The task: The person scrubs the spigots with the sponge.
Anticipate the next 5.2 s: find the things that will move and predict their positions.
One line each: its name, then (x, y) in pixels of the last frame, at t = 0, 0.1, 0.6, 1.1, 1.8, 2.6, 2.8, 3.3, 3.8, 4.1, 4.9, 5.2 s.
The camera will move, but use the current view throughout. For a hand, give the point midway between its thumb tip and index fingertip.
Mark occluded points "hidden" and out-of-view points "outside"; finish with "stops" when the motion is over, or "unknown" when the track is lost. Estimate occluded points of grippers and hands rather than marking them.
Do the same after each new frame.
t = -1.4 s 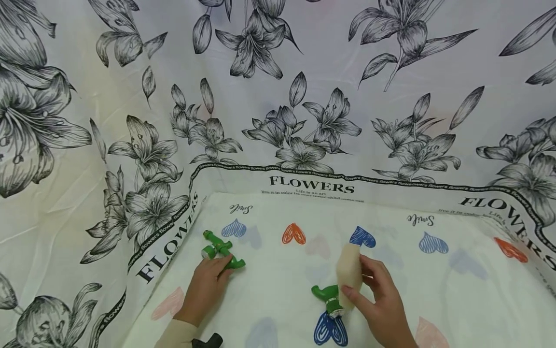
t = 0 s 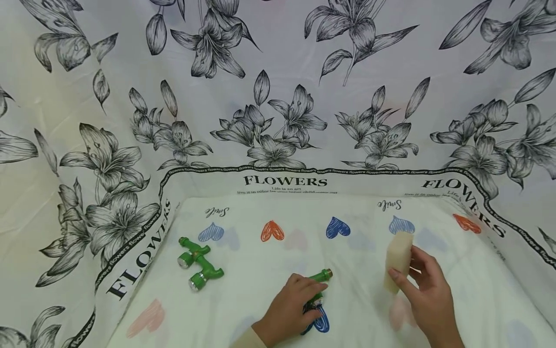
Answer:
beige sponge: (399, 261) (396, 261) (377, 263) (332, 269) (319, 270) (322, 270) (311, 283) (311, 281) (320, 272) (323, 269) (310, 284) (309, 284)
green spigot: (316, 285) (316, 285) (308, 279) (305, 272) (301, 275) (301, 273) (300, 259) (300, 259) (301, 274) (300, 274) (297, 259) (297, 258)
left hand: (321, 301) (319, 303) (314, 283) (292, 263) (294, 266) (292, 262) (289, 260) (290, 261) (294, 266) (294, 266) (289, 260) (288, 261)
right hand: (394, 257) (391, 258) (372, 259) (325, 268) (312, 272) (312, 272) (302, 283) (301, 281) (313, 273) (316, 269) (300, 284) (300, 283)

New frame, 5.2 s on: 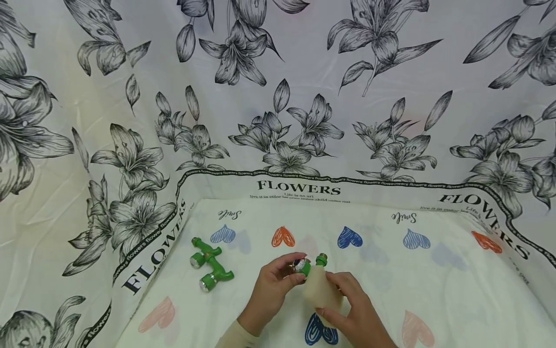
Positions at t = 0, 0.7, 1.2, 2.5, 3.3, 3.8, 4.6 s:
beige sponge: (321, 292) (341, 274) (325, 286) (343, 270) (330, 282) (331, 282) (339, 274)
green spigot: (310, 265) (317, 282) (308, 274) (316, 277) (309, 274) (309, 275) (315, 277)
right hand: (312, 290) (333, 275) (317, 287) (336, 269) (323, 281) (323, 280) (331, 272)

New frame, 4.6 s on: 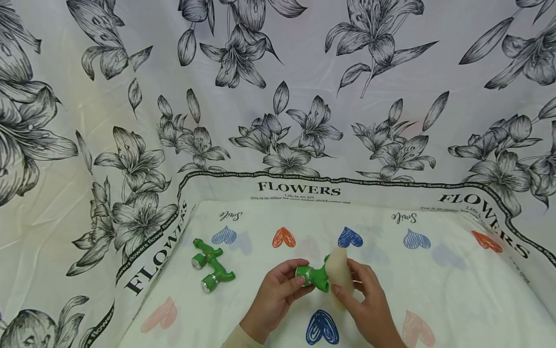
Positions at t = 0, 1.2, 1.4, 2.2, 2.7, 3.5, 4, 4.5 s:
beige sponge: (339, 274) (332, 278) (338, 273) (333, 281) (329, 280) (343, 269) (329, 279) (327, 281)
left hand: (302, 272) (297, 269) (301, 273) (300, 271) (314, 289) (317, 293) (314, 286) (312, 285)
right hand: (331, 271) (325, 277) (332, 272) (326, 277) (322, 277) (336, 267) (323, 276) (320, 277)

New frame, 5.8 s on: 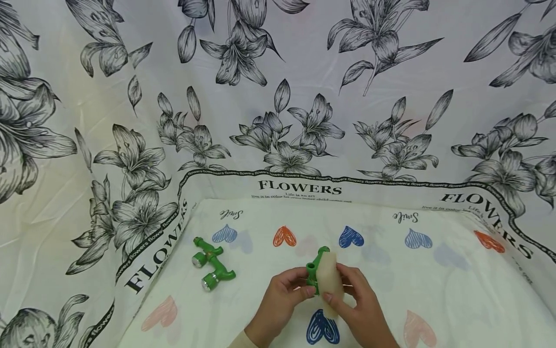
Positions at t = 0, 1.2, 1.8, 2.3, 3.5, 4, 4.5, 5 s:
beige sponge: (329, 280) (340, 268) (332, 273) (321, 287) (323, 282) (317, 292) (326, 290) (323, 290)
green spigot: (313, 272) (309, 268) (308, 265) (308, 260) (307, 259) (306, 258) (311, 265) (309, 264)
left hand: (312, 282) (310, 279) (307, 276) (302, 273) (302, 271) (300, 270) (303, 274) (305, 273)
right hand: (323, 276) (333, 270) (326, 276) (313, 288) (316, 284) (309, 293) (316, 282) (314, 281)

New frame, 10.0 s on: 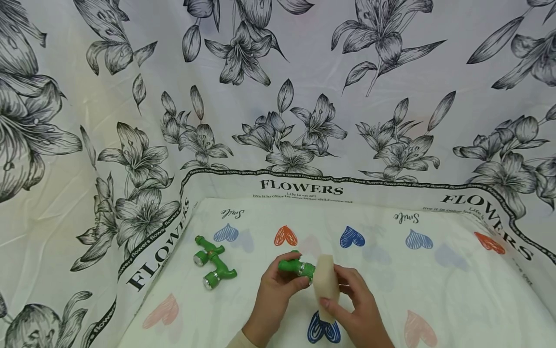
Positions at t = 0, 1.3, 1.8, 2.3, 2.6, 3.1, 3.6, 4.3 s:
green spigot: (298, 268) (298, 267) (301, 270) (301, 271) (297, 267) (299, 270) (298, 270) (274, 253)
left hand: (300, 267) (296, 263) (297, 266) (298, 267) (295, 264) (296, 266) (296, 265) (271, 247)

